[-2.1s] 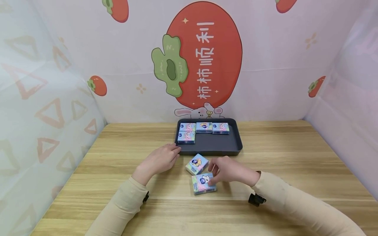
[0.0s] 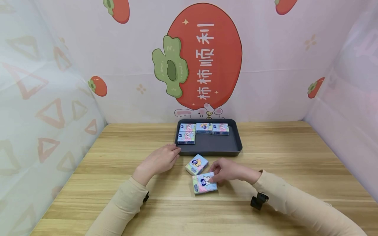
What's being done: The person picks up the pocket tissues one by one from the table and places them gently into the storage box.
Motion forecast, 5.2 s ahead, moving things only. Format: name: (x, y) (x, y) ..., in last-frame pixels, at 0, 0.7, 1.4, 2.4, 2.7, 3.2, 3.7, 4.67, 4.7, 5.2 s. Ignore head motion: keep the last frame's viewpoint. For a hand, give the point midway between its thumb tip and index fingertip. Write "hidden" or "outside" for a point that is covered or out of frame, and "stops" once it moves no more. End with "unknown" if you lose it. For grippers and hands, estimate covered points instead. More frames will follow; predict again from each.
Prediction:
blue tissue pack with white cartoon character: (204, 183) (207, 177) (210, 166) (212, 150) (212, 146) (211, 143) (209, 140) (207, 138) stops
right hand: (207, 178) (209, 171) (212, 161) (215, 145) (215, 142) (213, 138) (211, 136) (210, 134) stops

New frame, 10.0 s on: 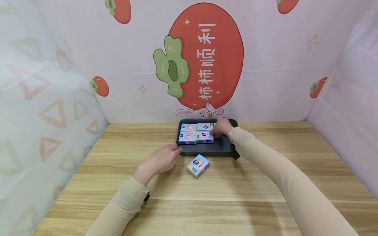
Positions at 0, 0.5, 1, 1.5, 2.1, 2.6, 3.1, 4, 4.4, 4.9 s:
right hand: (210, 131) (210, 131) (210, 131) (207, 134) (203, 141) (201, 149) (199, 156) (197, 163) stops

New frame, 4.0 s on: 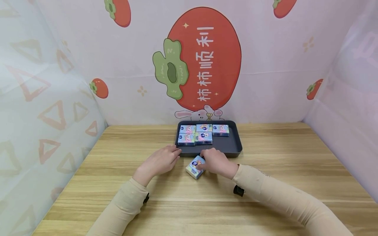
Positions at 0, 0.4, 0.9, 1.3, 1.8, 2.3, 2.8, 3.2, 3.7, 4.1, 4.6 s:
blue tissue pack with orange cartoon character: (197, 167) (196, 167) (196, 168) (196, 168) (196, 169) (195, 169) (196, 170) (197, 168) (199, 164) (201, 161) (203, 155)
right hand: (196, 164) (196, 165) (195, 163) (196, 164) (195, 165) (192, 163) (195, 162) (196, 162) (198, 158) (201, 155) (204, 150)

